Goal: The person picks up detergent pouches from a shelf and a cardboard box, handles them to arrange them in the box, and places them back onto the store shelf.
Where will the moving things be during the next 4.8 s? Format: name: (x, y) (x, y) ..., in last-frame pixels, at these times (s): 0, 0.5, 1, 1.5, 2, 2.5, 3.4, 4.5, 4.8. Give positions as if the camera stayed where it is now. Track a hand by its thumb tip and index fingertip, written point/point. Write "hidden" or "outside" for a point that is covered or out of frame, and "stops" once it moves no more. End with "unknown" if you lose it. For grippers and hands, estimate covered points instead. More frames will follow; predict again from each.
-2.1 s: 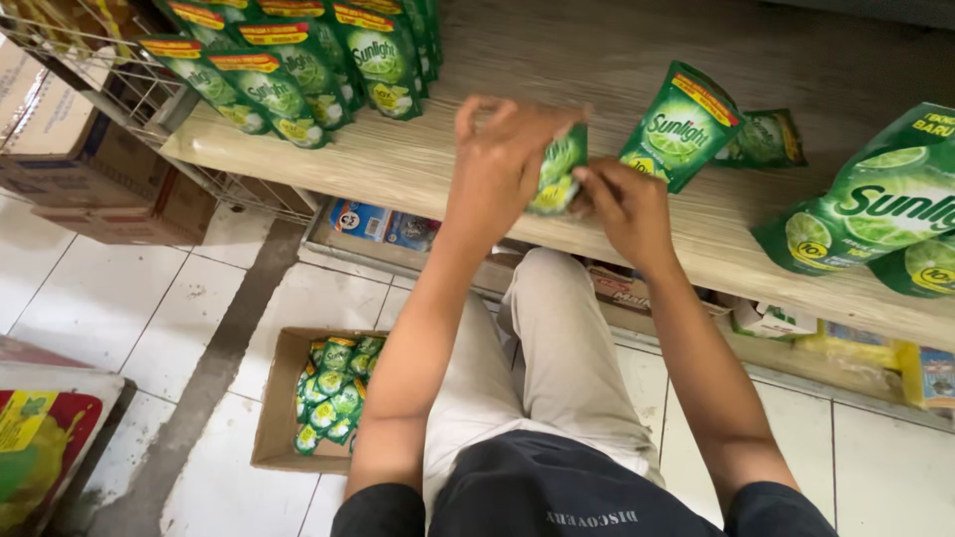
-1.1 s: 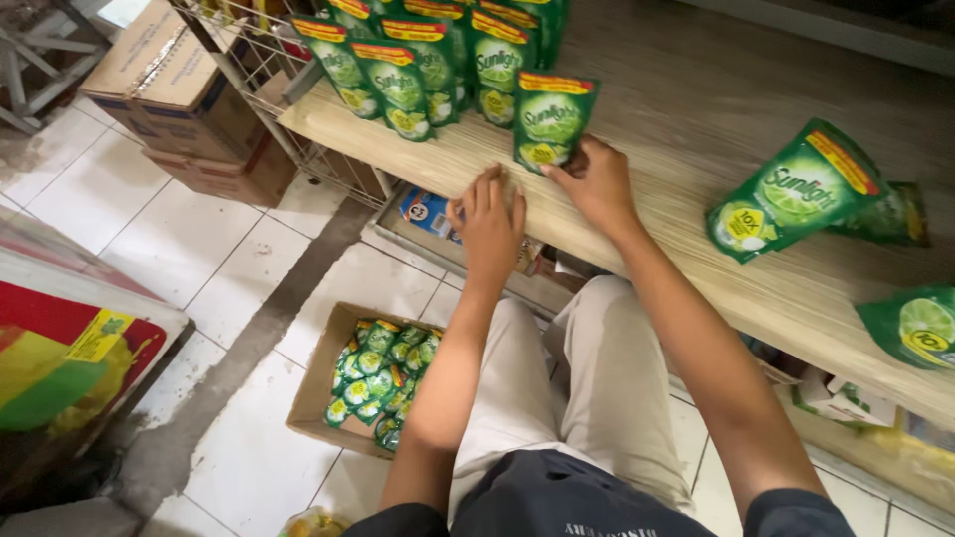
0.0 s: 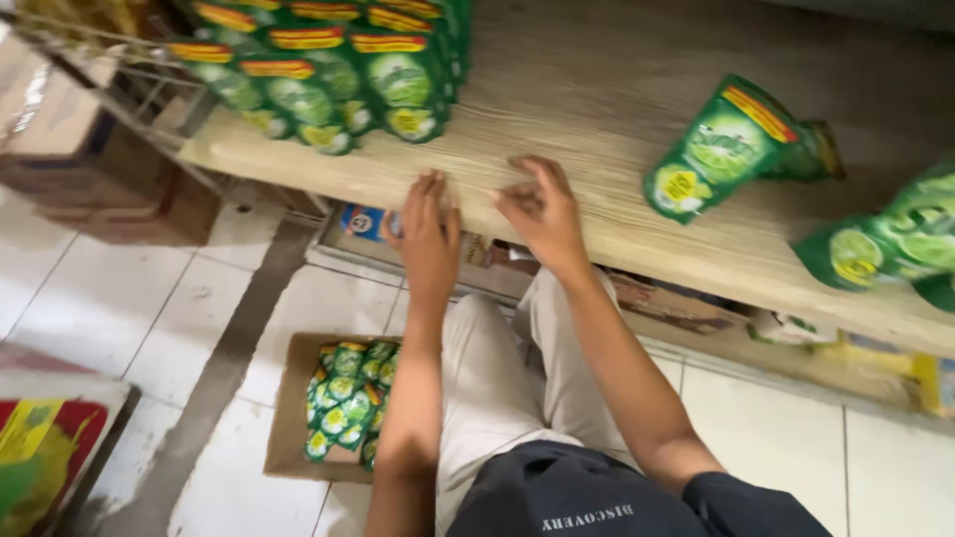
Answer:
small green Sunlight pouch: (719, 151) (720, 149) (637, 162) (602, 180) (601, 186) (573, 211) (399, 135) (380, 105) (385, 98)
left hand: (454, 205)/(438, 178) (451, 194)/(438, 168) (477, 198)/(471, 169) (568, 226)/(563, 191) (566, 231)/(565, 203) (539, 214)/(545, 194) (407, 186)/(381, 152) (423, 193)/(390, 152) (424, 192)/(395, 150)
right hand: (496, 196)/(512, 160) (686, 203)/(712, 196) (620, 206)/(644, 183) (612, 218)/(618, 195) (610, 241)/(622, 207) (597, 282)/(598, 232) (419, 158)/(425, 153) (424, 142)/(430, 102) (501, 156)/(519, 118)

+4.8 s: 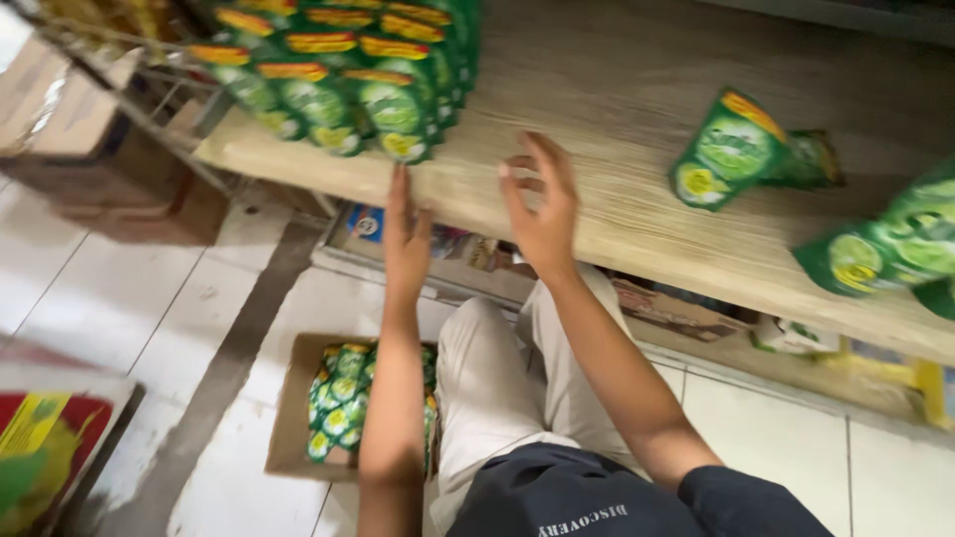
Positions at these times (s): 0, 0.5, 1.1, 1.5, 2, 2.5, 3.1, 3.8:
small green Sunlight pouch: (728, 149) (709, 147) (536, 85) (517, 49) (509, 28) (546, 61) stops
small green Sunlight pouch: (806, 160) (806, 160) (806, 160) (806, 160) (806, 160) (806, 160) (614, 191) (612, 206)
left hand: (429, 208)/(402, 167) (553, 223)/(558, 194) (502, 220)/(480, 190) (500, 222)/(481, 190) (500, 220)/(481, 187) (494, 221)/(477, 191) (554, 255)/(545, 218) (576, 257)/(576, 225)
right hand: (505, 173)/(523, 137) (676, 183)/(704, 171) (525, 123)/(543, 101) (512, 90)/(528, 72) (506, 80)/(521, 66) (615, 137)/(645, 101) (606, 253)/(620, 217) (622, 262)/(652, 232)

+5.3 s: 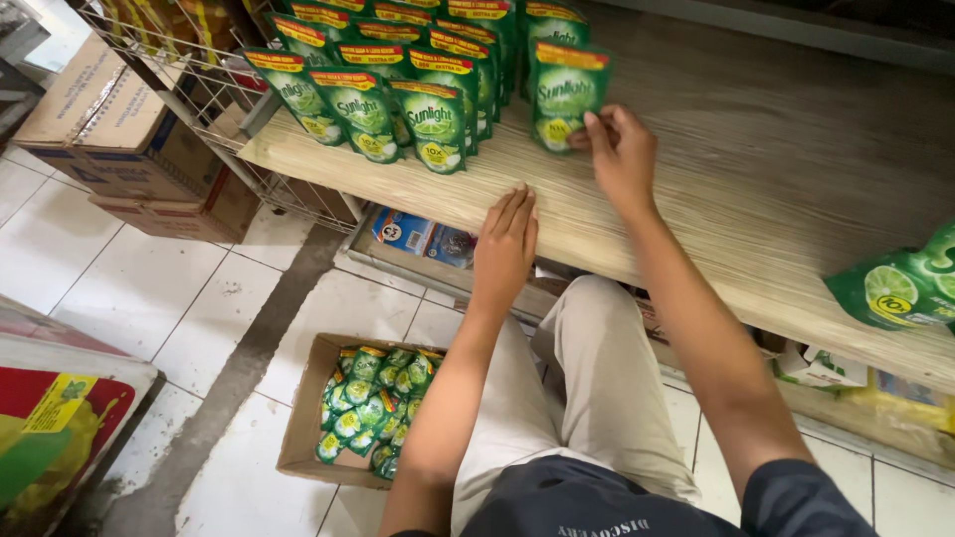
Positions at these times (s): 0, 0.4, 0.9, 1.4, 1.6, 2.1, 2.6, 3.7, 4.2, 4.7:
small green Sunlight pouch: (567, 97) (548, 82) (549, 58) hidden hidden hidden hidden hidden hidden hidden
left hand: (534, 212)/(530, 192) (532, 209)/(530, 188) (533, 208)/(532, 187) (447, 302)/(444, 278) (380, 400)/(377, 379) (396, 413)/(373, 402) (425, 367)/(410, 347) (412, 343)/(415, 333) (400, 373)/(403, 367) (442, 455)/(429, 447)
right hand: (588, 116)/(586, 124) (547, 126)/(570, 113) (550, 105)/(566, 96) (504, 209)/(517, 190) (416, 350)/(410, 317) (430, 404)/(411, 373) (443, 373)/(442, 350) (436, 355)/(443, 356) (426, 372)/(420, 366) (416, 391)/(402, 391)

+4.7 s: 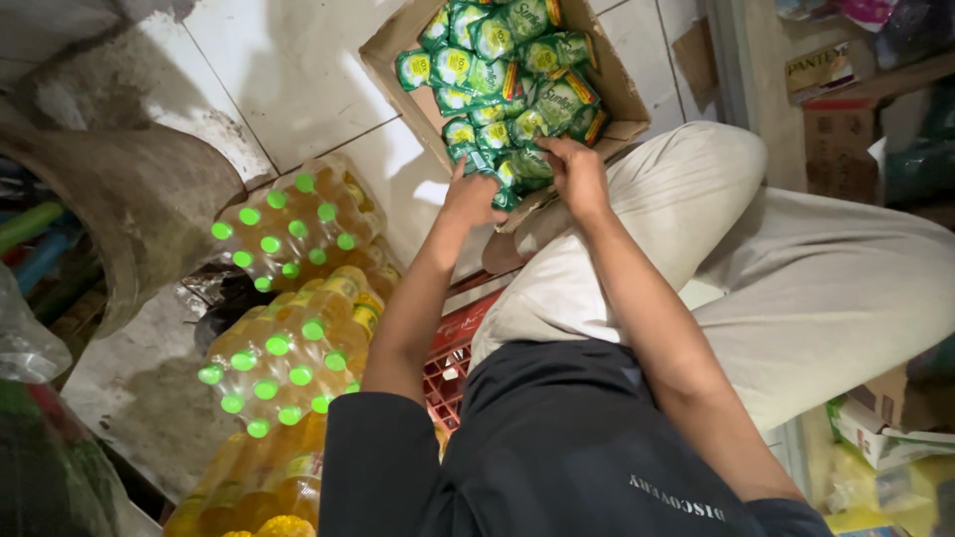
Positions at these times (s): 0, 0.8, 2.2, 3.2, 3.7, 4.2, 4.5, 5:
left hand: (499, 219)/(492, 197) (493, 158)/(500, 158) outside outside outside outside outside outside
right hand: (551, 155)/(539, 138) (552, 156)/(556, 132) outside outside outside outside outside outside

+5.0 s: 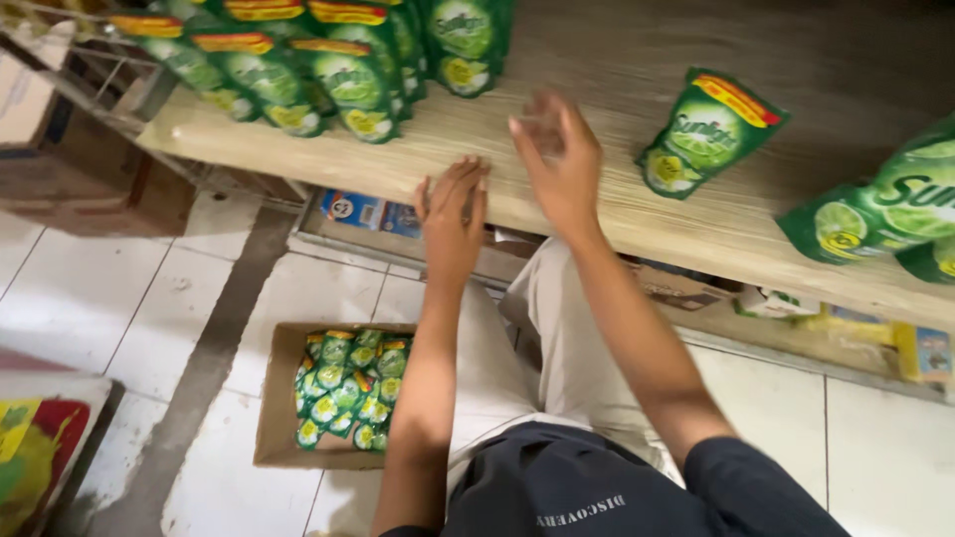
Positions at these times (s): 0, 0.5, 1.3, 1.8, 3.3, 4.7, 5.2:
small green Sunlight pouch: (706, 134) (706, 134) (545, 129) (514, 166) (533, 161) (447, 52) (456, 48)
small green Sunlight pouch: hidden hidden (627, 141) (627, 141) (627, 141) (627, 141) (675, 136)
left hand: (482, 187)/(483, 171) (479, 186)/(480, 169) (482, 192)/(482, 170) (514, 233)/(500, 186) (496, 178)/(486, 150) (460, 198)/(460, 170) (462, 200)/(463, 171)
right hand: (518, 128)/(540, 95) (659, 190)/(704, 182) (532, 181)/(552, 176) (545, 218)/(559, 180) (559, 196)/(551, 200) (462, 112)/(483, 82) (582, 179)/(626, 111)

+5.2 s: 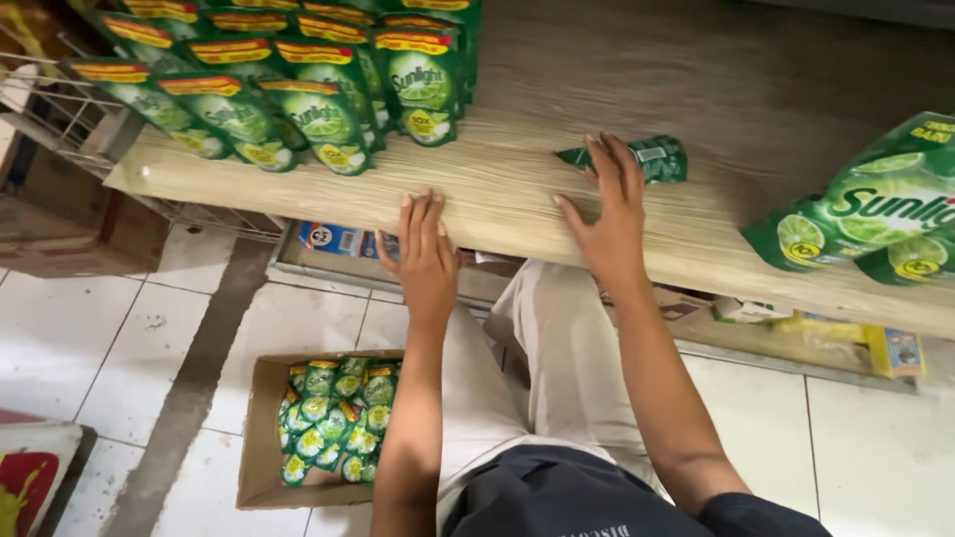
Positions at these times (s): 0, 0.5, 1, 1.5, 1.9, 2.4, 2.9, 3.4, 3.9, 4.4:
small green Sunlight pouch: (634, 160) (629, 167) (667, 216) (653, 213) (639, 225) (625, 216) (636, 226) (615, 255) (572, 221) (408, 104)
left hand: (438, 228)/(438, 199) (440, 226)/(439, 195) (599, 269)/(598, 237) (591, 247)/(604, 234) (580, 239)/(589, 222) (597, 274)/(607, 241) (581, 276)/(587, 244) (582, 257)/(582, 235) (513, 219)/(526, 211) (410, 205)/(400, 178)
right hand: (552, 202)/(589, 137) (611, 198)/(608, 179) (695, 195)/(685, 189) (663, 229)/(648, 246) (662, 237)/(657, 240) (635, 273)/(642, 254) (642, 282)/(656, 282) (623, 336)/(641, 313) (585, 236)/(577, 244) (440, 119)/(443, 124)

